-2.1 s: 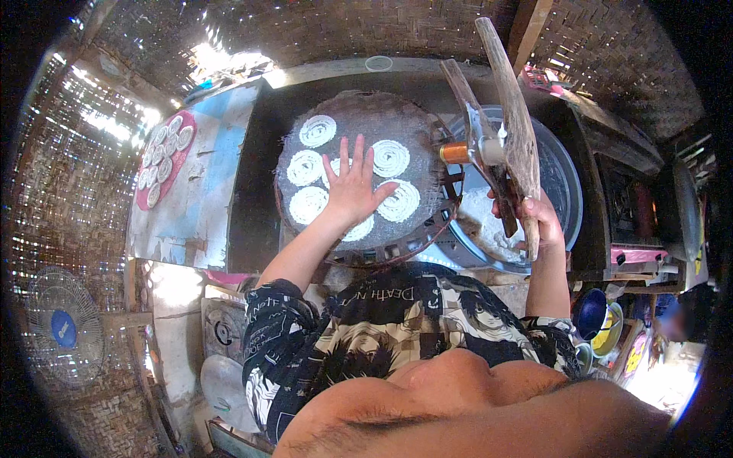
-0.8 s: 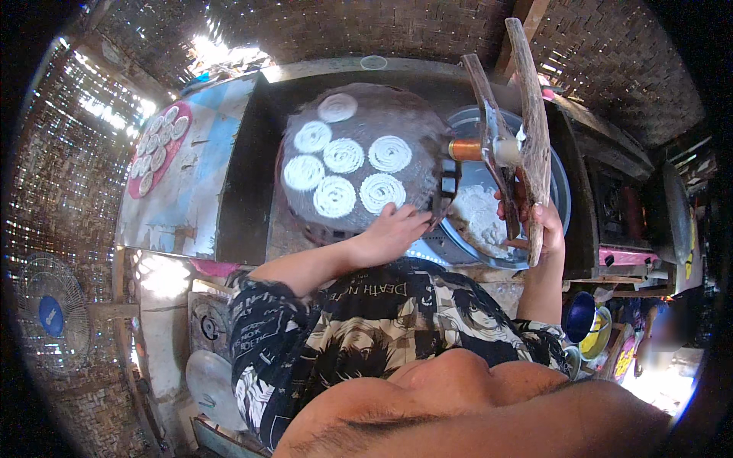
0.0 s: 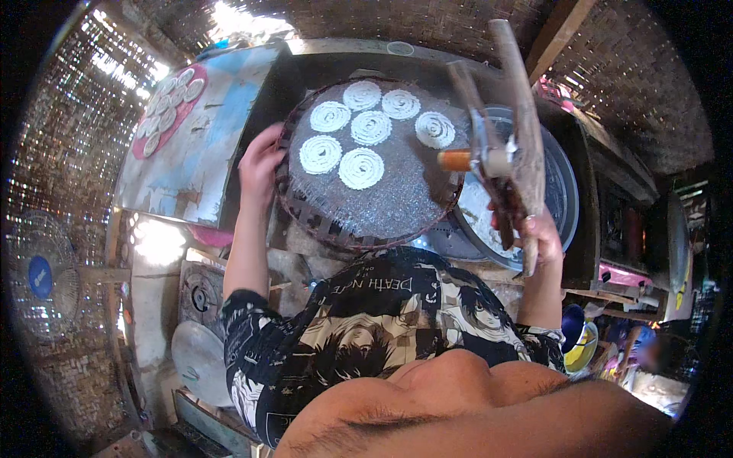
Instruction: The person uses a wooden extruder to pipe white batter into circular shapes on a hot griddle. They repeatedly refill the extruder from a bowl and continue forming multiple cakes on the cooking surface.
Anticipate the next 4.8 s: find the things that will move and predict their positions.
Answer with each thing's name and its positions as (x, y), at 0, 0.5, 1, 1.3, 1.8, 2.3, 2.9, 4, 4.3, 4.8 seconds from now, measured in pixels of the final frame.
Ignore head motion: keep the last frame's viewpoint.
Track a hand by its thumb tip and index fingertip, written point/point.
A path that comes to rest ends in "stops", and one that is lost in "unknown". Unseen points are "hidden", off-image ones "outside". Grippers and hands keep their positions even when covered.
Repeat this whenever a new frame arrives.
wooden batter extruder press: (505, 160) (482, 175) (434, 127) (435, 122) (426, 117) (437, 123) (425, 128) (475, 120) (488, 123) (466, 140)
left hand: (280, 157)/(278, 131) (434, 72)/outside (335, 51)/(377, 35) (325, 51)/(370, 34) (292, 46)/(343, 20) (299, 48)/(353, 20) (277, 53)/(328, 25) (426, 117)/(424, 142) (423, 141)/(423, 145) (345, 49)/(395, 40)
right hand: (529, 225)/(502, 184) (549, 216)/(475, 205) (472, 137)/(455, 152) (479, 144)/(463, 151) (467, 159)/(455, 158) (481, 177)/(474, 165) (463, 177)/(459, 164) (489, 166)/(484, 153) (503, 168)/(494, 158) (513, 172)/(479, 179)

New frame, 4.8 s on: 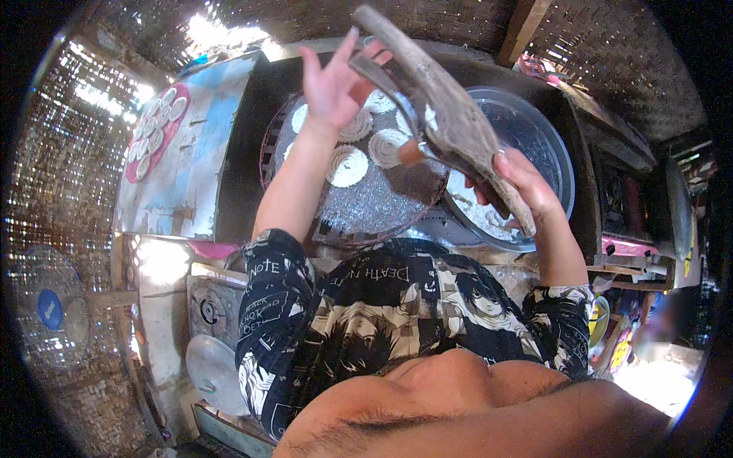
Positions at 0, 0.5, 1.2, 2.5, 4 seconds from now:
wooden batter extruder press: (449, 126) (426, 136) (422, 141) (415, 142) (439, 159)
left hand: (315, 50)/(366, 34) (312, 63)/(360, 43) (279, 61)/(330, 27) (247, 63)/(311, 21) (382, 170)/(395, 198)
right hand: (499, 154)/(468, 164) (461, 139)/(450, 164) (463, 159)/(464, 191) (452, 164)/(461, 177) (476, 194)/(466, 209)

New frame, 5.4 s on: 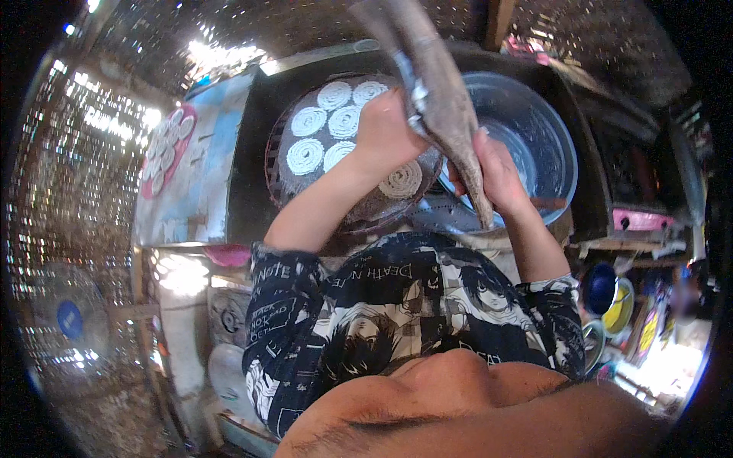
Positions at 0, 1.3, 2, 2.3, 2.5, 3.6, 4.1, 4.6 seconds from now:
wooden batter extruder press: (439, 97) (406, 72) (230, 153) (220, 168) (219, 169) (267, 174) (424, 115) (494, 133)
wooden-handled batter spatula: (542, 203) (542, 203) (538, 181) (533, 190) (536, 187) (526, 193) (616, 158) (706, 219)
left hand: (434, 128)/(421, 100) (275, 76)/(306, 47) (155, 218)/(161, 181) (150, 233)/(154, 195) (149, 234)/(150, 195) (152, 234)/(161, 186) (439, 146)/(430, 102) (501, 139)/(490, 106)
right hand: (481, 128)/(462, 164) (510, 185)/(519, 163) (531, 191)/(530, 185) (501, 197)/(502, 192) (497, 193)/(499, 188) (495, 191)/(506, 198) (597, 158)/(569, 170) (581, 137)/(584, 130)

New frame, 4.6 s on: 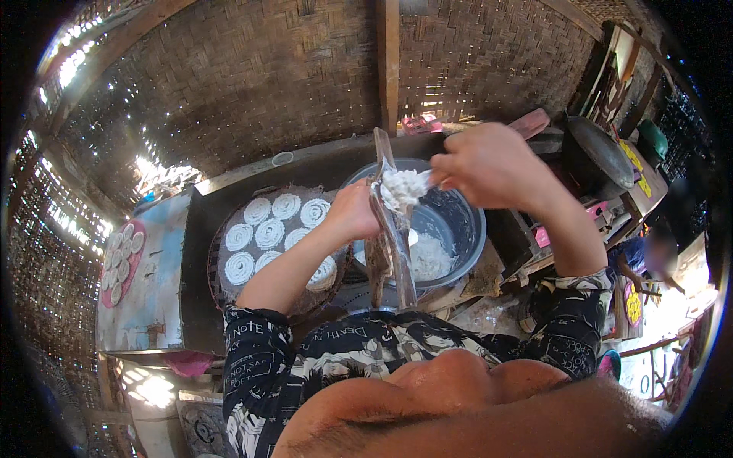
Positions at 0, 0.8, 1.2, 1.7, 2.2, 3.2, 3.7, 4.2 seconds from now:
wooden batter extruder press: (392, 212) (383, 203) (366, 199) (399, 197) (392, 196) (367, 183) (399, 202) (358, 177)
wooden-handled batter spatula: (441, 174) (455, 170) (456, 166) (436, 193) (435, 187) (434, 195) (450, 179) (442, 176)
left hand: (397, 214)/(385, 190) (393, 203)/(378, 184) (377, 192)/(373, 176) (401, 203)/(400, 178) (391, 190)/(391, 175) (385, 196)/(389, 171) (401, 197)/(394, 185) (379, 204)/(386, 166)
right hand: (450, 185)/(452, 178) (469, 180)/(467, 172) (437, 191)/(441, 180) (438, 202)/(434, 200) (440, 195)/(449, 189) (445, 202)/(446, 198) (462, 186)/(466, 181) (447, 190)/(450, 182)

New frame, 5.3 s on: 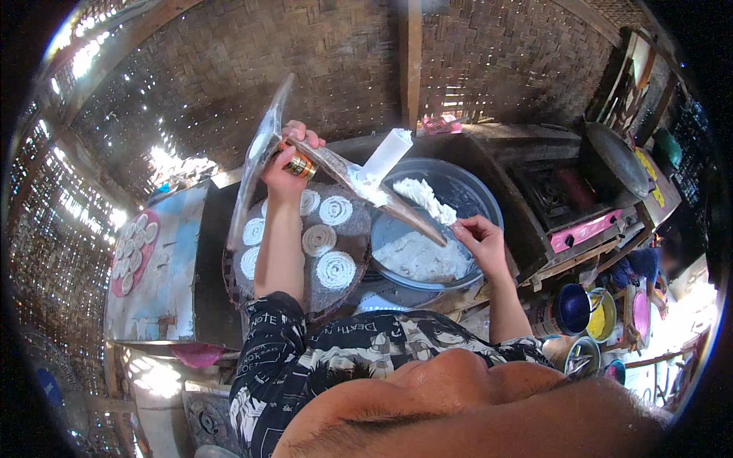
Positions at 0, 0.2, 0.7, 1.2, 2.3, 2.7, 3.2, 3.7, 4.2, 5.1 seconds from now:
wooden batter extruder press: (315, 158) (307, 157) (312, 190) (310, 228) (276, 255) (318, 217) (416, 232) (406, 236) (426, 227) (463, 210)
wooden-handled batter spatula: (447, 218) (439, 220) (453, 208) (485, 254) stops
left hand: (286, 153)/(295, 135) (342, 156)/(329, 136) (272, 160)/(304, 150) (217, 234)/(211, 212) (269, 220)/(295, 221) (319, 176)/(341, 181) (388, 149)/(392, 145) (391, 164)/(367, 145) (404, 199)/(404, 209) (408, 244)/(402, 221)
right hand: (456, 230)/(455, 224) (444, 233)/(445, 231) (460, 224)/(466, 224) (403, 235)/(376, 237) (333, 319)/(305, 275) (350, 287)/(375, 192) (420, 285)/(429, 241) (409, 288)/(435, 252) (437, 275)/(423, 256) (459, 255)/(450, 240)

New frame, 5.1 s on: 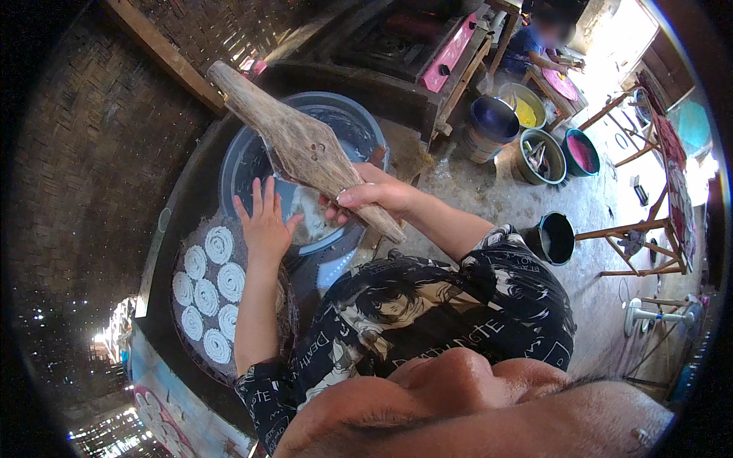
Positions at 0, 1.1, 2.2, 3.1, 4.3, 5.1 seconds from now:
wooden batter extruder press: (307, 151) (255, 294) (226, 317) (220, 353) (237, 347) (234, 279)
left hand: (298, 212)/(275, 197) (155, 389)/(82, 233) (174, 369)/(172, 357) (175, 410)/(176, 408) (177, 405)/(184, 408) (232, 310)/(256, 299)
right hand: (340, 198)/(322, 186) (322, 251)/(302, 304) (239, 275)/(268, 278) (260, 311)/(275, 286) (294, 299)/(293, 276) (284, 281)/(276, 265)

